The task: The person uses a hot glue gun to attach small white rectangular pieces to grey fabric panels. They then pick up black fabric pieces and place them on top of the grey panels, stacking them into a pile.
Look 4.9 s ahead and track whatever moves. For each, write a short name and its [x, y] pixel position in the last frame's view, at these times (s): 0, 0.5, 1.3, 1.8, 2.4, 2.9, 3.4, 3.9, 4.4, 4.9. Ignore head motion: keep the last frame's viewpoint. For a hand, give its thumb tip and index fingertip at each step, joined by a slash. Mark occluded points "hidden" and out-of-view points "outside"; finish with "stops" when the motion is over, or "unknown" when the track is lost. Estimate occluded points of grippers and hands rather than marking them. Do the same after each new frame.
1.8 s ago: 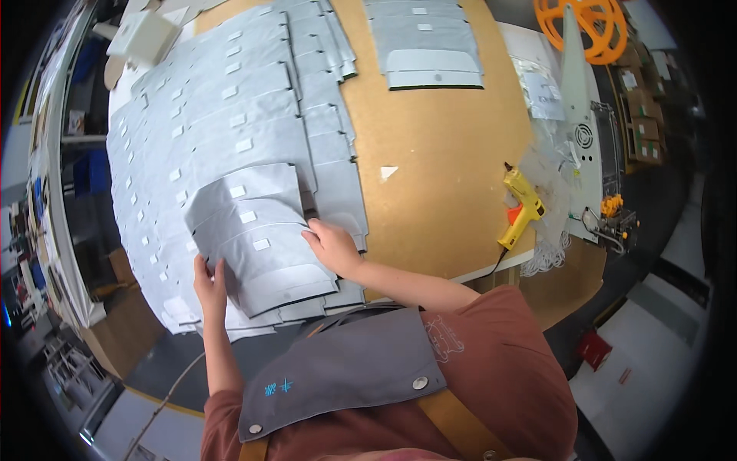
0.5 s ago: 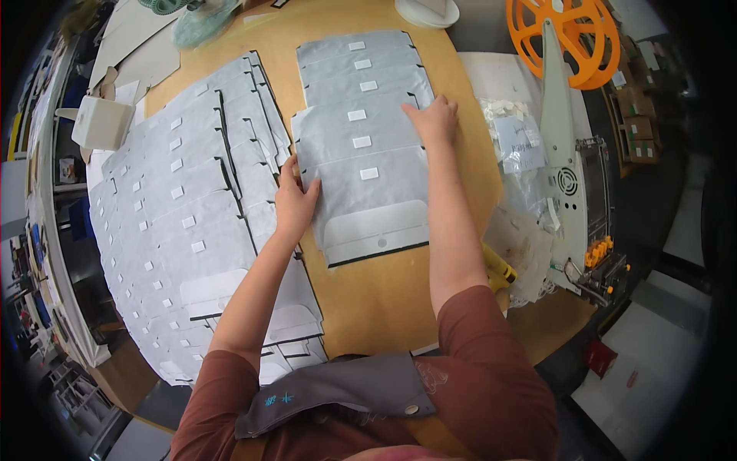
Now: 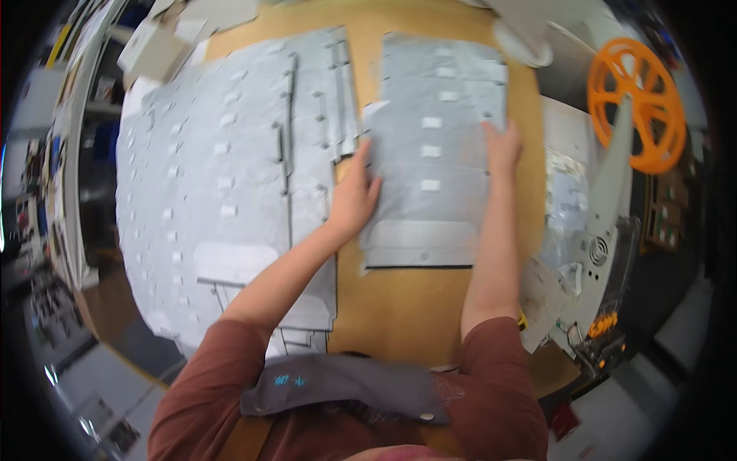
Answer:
left hand: [378, 180]/[363, 139] [344, 197]/[341, 167] [194, 308]/[193, 299] [202, 314]/[204, 307] [200, 313]/[199, 310] [191, 296]/[190, 292] [185, 284]/[183, 277] [185, 276]/[183, 270] [181, 303]/[177, 292] [184, 298]/[180, 295]
right hand: [484, 121]/[504, 119] [435, 150]/[461, 126] [340, 262]/[335, 241] [338, 262]/[333, 242] unknown

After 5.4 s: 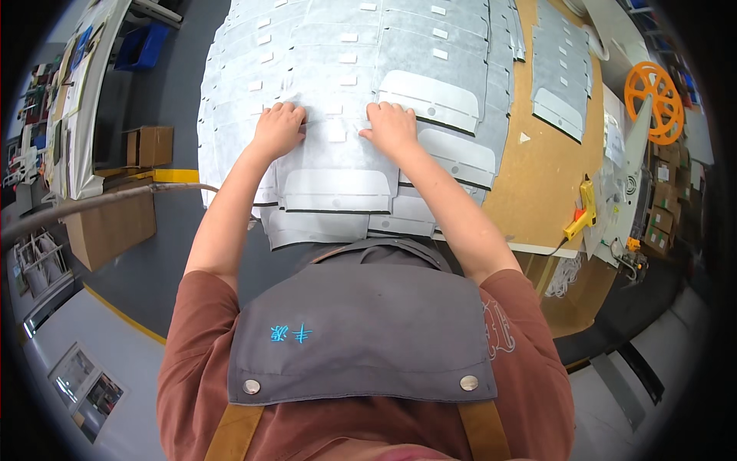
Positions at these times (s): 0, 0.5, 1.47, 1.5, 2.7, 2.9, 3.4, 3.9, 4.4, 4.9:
bunch of grey and black fabric panels: [336, 156] [339, 133] [423, 182] [437, 184] [509, 192] stops
left hand: [298, 133]/[299, 121] [300, 106]/[304, 91] [355, 192]/[383, 173] [377, 200]/[404, 180] [420, 190]/[425, 171] [419, 145]/[422, 137] [433, 63]/[441, 58] [435, 64]/[439, 58] [431, 42]/[440, 37] [431, 20]/[440, 13]
right hand: [364, 133]/[372, 119] [363, 108]/[370, 96] [446, 180]/[382, 186] [459, 183]/[396, 188] [510, 213]/[501, 214] [500, 225]/[496, 242] [509, 237]/[503, 241] [502, 210]/[498, 212] [495, 194]/[493, 195] [495, 190]/[494, 191]

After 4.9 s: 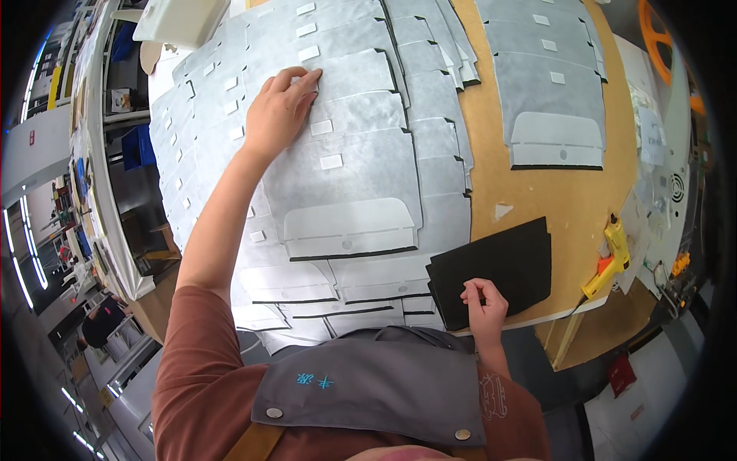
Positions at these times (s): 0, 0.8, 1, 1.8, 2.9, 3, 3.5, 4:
bunch of grey and black fabric panels: [341, 175] [341, 181] [339, 182] [333, 129] [330, 222] [313, 282] [354, 457] [448, 347]
left hand: [315, 95]/[319, 78] [301, 161]/[294, 149] [303, 162]/[295, 152] [288, 99]/[281, 87] [229, 219]/[254, 199] [223, 260]/[252, 245] [290, 430]/[322, 432] [398, 337]/[432, 342]
right hand: [469, 284]/[468, 284] [386, 148]/[388, 130] [368, 128]/[370, 113] [353, 79]/[362, 65] [446, 190]/[437, 176] [474, 220]/[453, 205] [368, 307]/[331, 319] [492, 335]/[484, 312]

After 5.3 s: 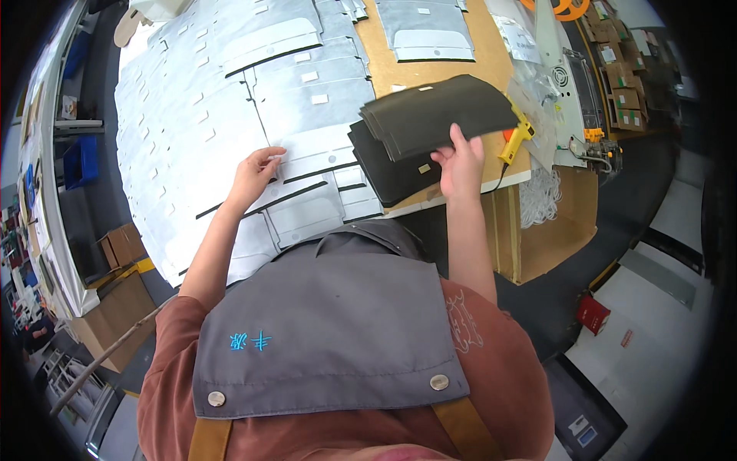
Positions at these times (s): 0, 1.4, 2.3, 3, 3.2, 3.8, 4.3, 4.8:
bunch of grey and black fabric panels: [438, 118] [394, 148] stops
bunch of grey and black fabric panels: [265, 25] [265, 22] [265, 14] [267, 8] [266, 4] [235, 1] [209, 51] [249, 15]
left hand: [278, 160]/[283, 152] [250, 20]/[248, 17] [246, 12]/[245, 8] [247, 1]/outside outside [227, 82]/[217, 70] [287, 124]/[282, 96] [260, 53]/[263, 46]
right hand: [452, 128]/[452, 129] [288, 9]/outside outside outside outside [308, 14]/[299, 7] [288, 48]/[282, 38] outside

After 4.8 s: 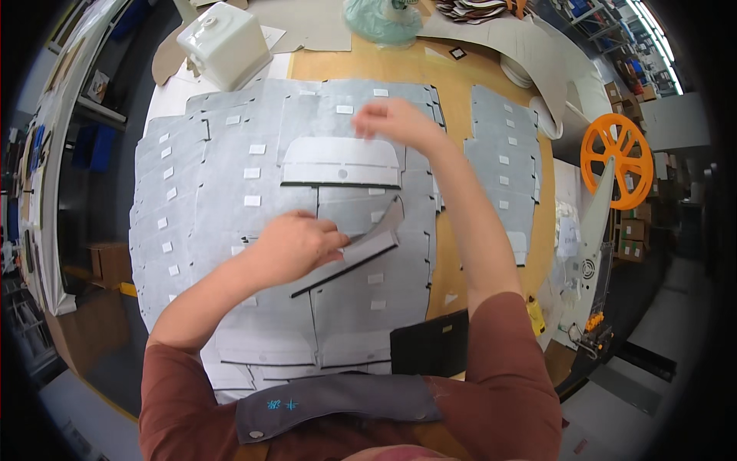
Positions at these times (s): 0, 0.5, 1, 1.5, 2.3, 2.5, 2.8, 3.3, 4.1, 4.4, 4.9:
bunch of grey and black fabric panels: [351, 248] [372, 237] [369, 255] [346, 355] [371, 435] [377, 398] [407, 387] [416, 392] [433, 343] [434, 338] [445, 350]
grey and black fabric panel: [342, 141] [342, 141] [348, 138] [334, 322] [377, 425] [385, 398] [406, 386] [415, 391] [433, 343] [434, 338] [445, 350]
left hand: [338, 258]/[341, 242] [333, 259]/[347, 248] [315, 266]/[339, 255] [309, 336]/[322, 327] [351, 455]/[350, 457] [363, 431]/[370, 442] [366, 365]/[377, 349] [407, 370]/[401, 341] [417, 317]/[420, 297] [209, 310]/[205, 296] [220, 271]/[219, 256]
right hand: [356, 140]/[358, 137] [351, 108]/[354, 102] [352, 99]/[353, 96] [347, 318]/[340, 313] [402, 369]/[363, 364] [417, 385]/[408, 361] [437, 380]/[438, 366] [445, 386]/[436, 371] [446, 359]/[438, 352] [444, 359]/[432, 360] [392, 377]/[387, 380]

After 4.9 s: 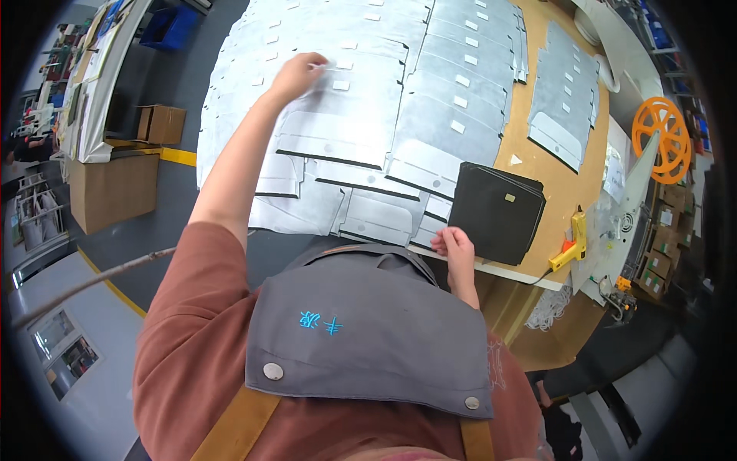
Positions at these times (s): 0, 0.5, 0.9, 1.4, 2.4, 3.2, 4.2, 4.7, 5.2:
bunch of grey and black fabric panels: [340, 109] [338, 104] [336, 94] [343, 73] [359, 52] [351, 44] [370, 36] [371, 37] [365, 44]
left hand: [313, 70]/[317, 60] [329, 74]/[331, 66] [323, 66]/[326, 54] [325, 50]/[334, 38] [340, 33]/[351, 24] [324, 13]/[320, 23] [333, 14]/outside [353, 17]/[349, 10] [378, 7]/[386, 4]
right hand: [445, 228]/[437, 235] [400, 130]/[404, 125] [369, 75]/[380, 62] [375, 54]/[380, 44] [392, 37]/[395, 30] [388, 45]/[382, 36] [403, 23]/[406, 22] [400, 20]/[407, 12] [404, 39]/[401, 31]

